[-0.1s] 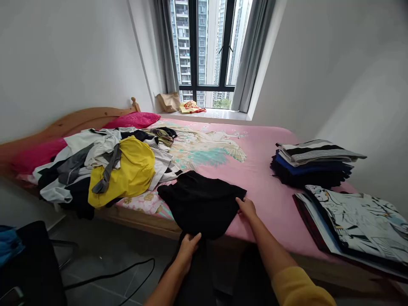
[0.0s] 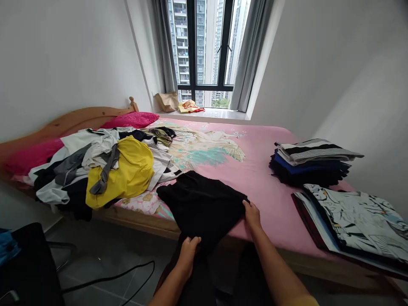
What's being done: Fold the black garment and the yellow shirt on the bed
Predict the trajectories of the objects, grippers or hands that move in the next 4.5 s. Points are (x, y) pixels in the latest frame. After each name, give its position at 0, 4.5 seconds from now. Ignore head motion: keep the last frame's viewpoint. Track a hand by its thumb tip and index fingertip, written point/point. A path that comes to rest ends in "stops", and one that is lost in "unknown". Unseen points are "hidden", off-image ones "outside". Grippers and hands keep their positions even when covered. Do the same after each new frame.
black garment: (201, 206) (250, 304)
right hand: (244, 201)/(243, 206) (278, 277)/(263, 278)

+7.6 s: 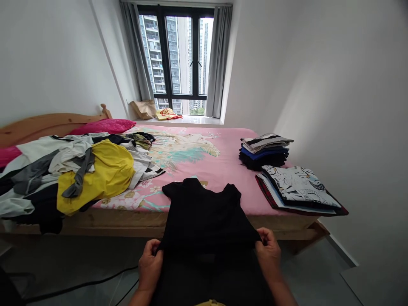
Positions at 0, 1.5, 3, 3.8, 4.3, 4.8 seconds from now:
black garment: (207, 218) (220, 253) (208, 165) (198, 187) (203, 189) (205, 190)
left hand: (161, 246)/(160, 242) (160, 191)/(166, 181) (166, 155)/(166, 148) (207, 218)/(202, 221) (208, 220)/(203, 223) (211, 225)/(208, 227)
right hand: (256, 235)/(258, 232) (292, 192)/(278, 179) (240, 189)/(235, 182) (231, 183)/(231, 189) (254, 186)/(252, 190) (252, 191)/(251, 196)

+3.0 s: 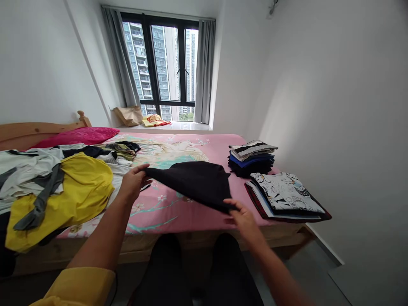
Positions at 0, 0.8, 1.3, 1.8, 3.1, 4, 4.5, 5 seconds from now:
black garment: (194, 183) (186, 203) (192, 205) (194, 206) (197, 210) (206, 239) (220, 215) (206, 177)
left hand: (147, 173)/(148, 165) (197, 239)/(191, 244) (198, 242)/(192, 245) (201, 248)/(198, 250) (200, 253)/(195, 257) (181, 273)/(186, 278) (161, 200)/(166, 198) (168, 184)/(167, 184)
right hand: (229, 209)/(224, 201) (221, 197)/(221, 203) (244, 197)/(243, 201) (242, 204)/(242, 209) (241, 199)/(243, 206) (260, 230)/(255, 230) unknown

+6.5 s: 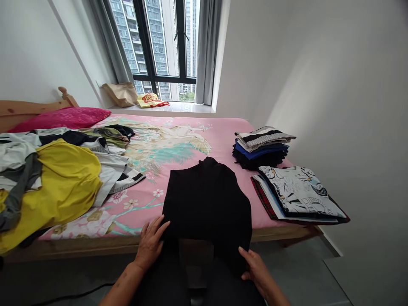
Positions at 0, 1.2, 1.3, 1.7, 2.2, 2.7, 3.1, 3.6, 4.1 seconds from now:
black garment: (208, 204) (205, 188) (205, 189) (205, 196) (204, 197) (203, 195) (202, 197) (205, 196) (205, 195)
left hand: (157, 238)/(169, 222) (170, 199)/(166, 205) (169, 203)/(166, 209) (170, 212)/(164, 220) (170, 214)/(163, 223) (170, 212)/(165, 223) (167, 212)/(164, 211) (181, 219)/(182, 206) (190, 217)/(198, 210)
right hand: (238, 246)/(241, 257) (244, 200)/(244, 205) (245, 203)/(246, 208) (246, 209)/(248, 213) (246, 212)/(251, 217) (257, 210)/(254, 212) (237, 201)/(234, 199) (217, 211)/(214, 205) (228, 201)/(222, 200)

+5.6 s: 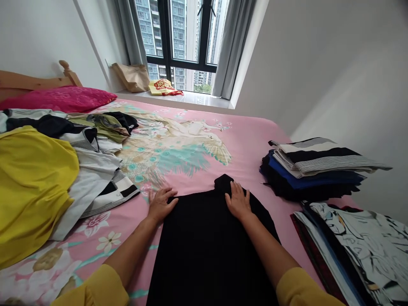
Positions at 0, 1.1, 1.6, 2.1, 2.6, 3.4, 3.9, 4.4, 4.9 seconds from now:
black garment: (214, 251) (226, 279) (223, 276) (225, 278) (228, 278) (228, 269) (224, 261) (227, 263) (224, 258)
left hand: (177, 198)/(177, 192) (160, 249)/(173, 245) (174, 263)/(180, 247) (262, 300)/(265, 276) (247, 257)/(252, 234) (259, 241)/(261, 232) (261, 268)/(269, 251) (243, 233)/(246, 224) (243, 242)/(243, 226)
right hand: (227, 194)/(231, 182) (264, 242)/(256, 237) (273, 261)/(263, 250) (272, 247)/(265, 240) (280, 262)/(271, 255) (258, 247)/(248, 227) (271, 226)/(267, 210) (269, 208)/(270, 215) (264, 206)/(262, 211)

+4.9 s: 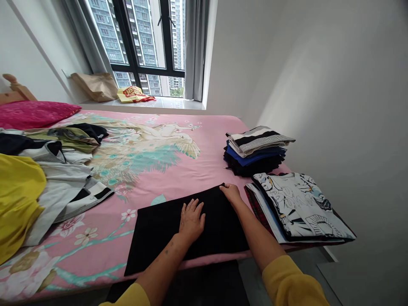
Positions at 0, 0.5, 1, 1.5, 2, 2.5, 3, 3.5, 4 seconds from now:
black garment: (186, 228) (184, 228) (187, 233) (189, 234) (190, 235) (197, 228) (219, 220) stops
left hand: (202, 214)/(203, 203) (203, 215)/(203, 203) (178, 230)/(173, 212) (138, 247)/(129, 255) (141, 229)/(137, 237) (157, 214)/(157, 215) (228, 203)/(224, 203) (220, 215)/(217, 201) (237, 220)/(229, 198)
right hand: (221, 186)/(221, 191) (215, 187)/(214, 183) (208, 199)/(216, 188) (187, 221)/(192, 206) (184, 228)/(190, 210) (207, 284)/(202, 267) (206, 295)/(198, 293) (206, 290)/(199, 290) (204, 286)/(197, 288)

